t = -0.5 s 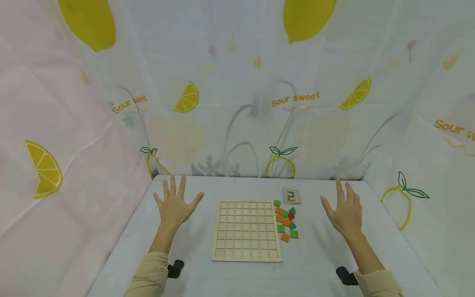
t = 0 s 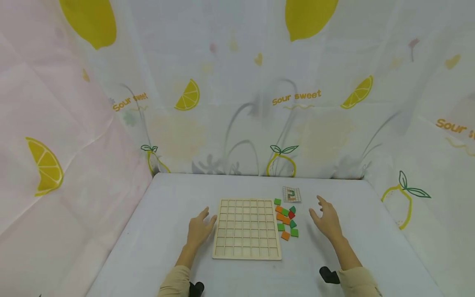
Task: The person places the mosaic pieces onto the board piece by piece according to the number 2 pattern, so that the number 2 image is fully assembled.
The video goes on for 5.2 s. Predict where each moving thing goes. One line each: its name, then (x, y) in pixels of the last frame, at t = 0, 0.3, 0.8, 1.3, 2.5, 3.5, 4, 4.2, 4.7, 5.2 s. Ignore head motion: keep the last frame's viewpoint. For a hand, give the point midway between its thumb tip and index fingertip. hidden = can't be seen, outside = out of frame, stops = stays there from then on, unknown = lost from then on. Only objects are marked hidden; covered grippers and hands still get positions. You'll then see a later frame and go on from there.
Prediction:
dark green quarter-circle tile: (293, 210) (293, 210) (293, 209) (293, 207) (259, 202) stops
left hand: (208, 212) (212, 220) (215, 222) stops
right hand: (311, 204) (299, 210) (289, 210) (289, 210) (254, 203) stops

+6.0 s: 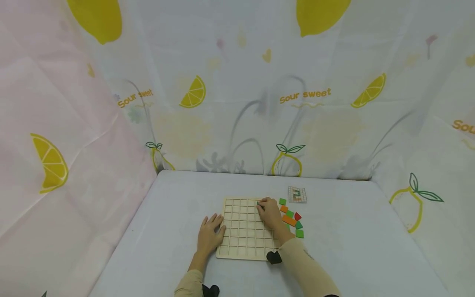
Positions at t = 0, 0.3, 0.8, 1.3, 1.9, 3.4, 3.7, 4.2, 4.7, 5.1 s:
right hand: (253, 206) (253, 205) (254, 208) (254, 209) (253, 210) (280, 218) (294, 215) (286, 213) (280, 206) (278, 199)

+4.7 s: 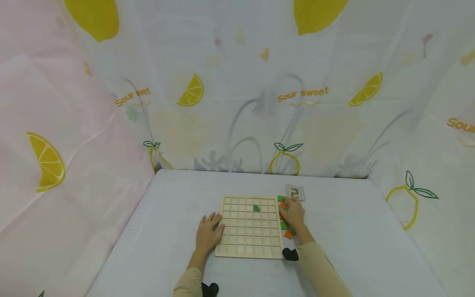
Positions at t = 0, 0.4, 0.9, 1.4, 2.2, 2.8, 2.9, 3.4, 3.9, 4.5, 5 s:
light green square tile: (281, 198) (279, 195) (278, 197) (283, 201) (252, 208) stops
right hand: (279, 204) (277, 198) (274, 197) (277, 201) (247, 208) (242, 210) (242, 210) (244, 208) (247, 206) (283, 209) (284, 208)

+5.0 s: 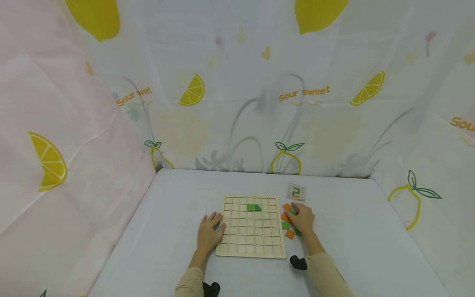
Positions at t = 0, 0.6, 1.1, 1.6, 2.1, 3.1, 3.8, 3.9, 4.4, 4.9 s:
orange square tile: (286, 206) (285, 207) (266, 203) (248, 208) (244, 208) stops
right hand: (285, 208) (279, 207) (260, 204) (241, 209) (238, 211) (238, 208) (282, 211) (289, 214) (291, 218) (293, 217)

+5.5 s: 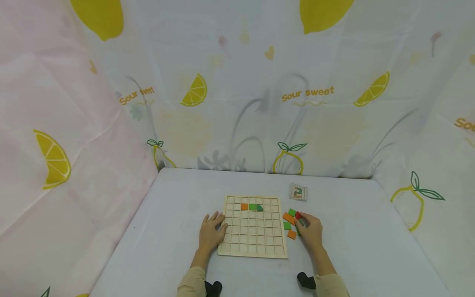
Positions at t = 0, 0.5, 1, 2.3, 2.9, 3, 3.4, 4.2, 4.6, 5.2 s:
light green square tile: (292, 212) (292, 212) (291, 211) (304, 216) (285, 213) (277, 212) (259, 213) hidden hidden hidden
red quarter-circle tile: (298, 215) (297, 217) hidden hidden (307, 226) stops
dark green quarter-circle tile: (303, 222) (301, 223) hidden hidden hidden (309, 233) stops
right hand: (294, 218) (291, 217) (292, 218) (300, 216) (281, 215) (273, 213) (255, 214) stops

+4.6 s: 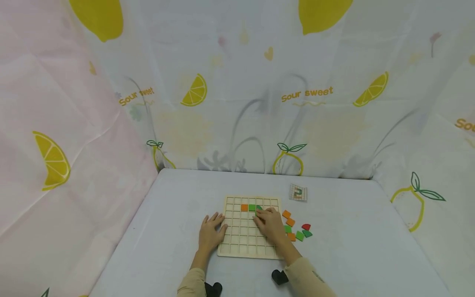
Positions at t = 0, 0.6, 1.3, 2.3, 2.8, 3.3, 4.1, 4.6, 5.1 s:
right hand: (251, 216) (251, 216) (278, 211) (305, 233) (303, 227) (302, 225) (296, 220) stops

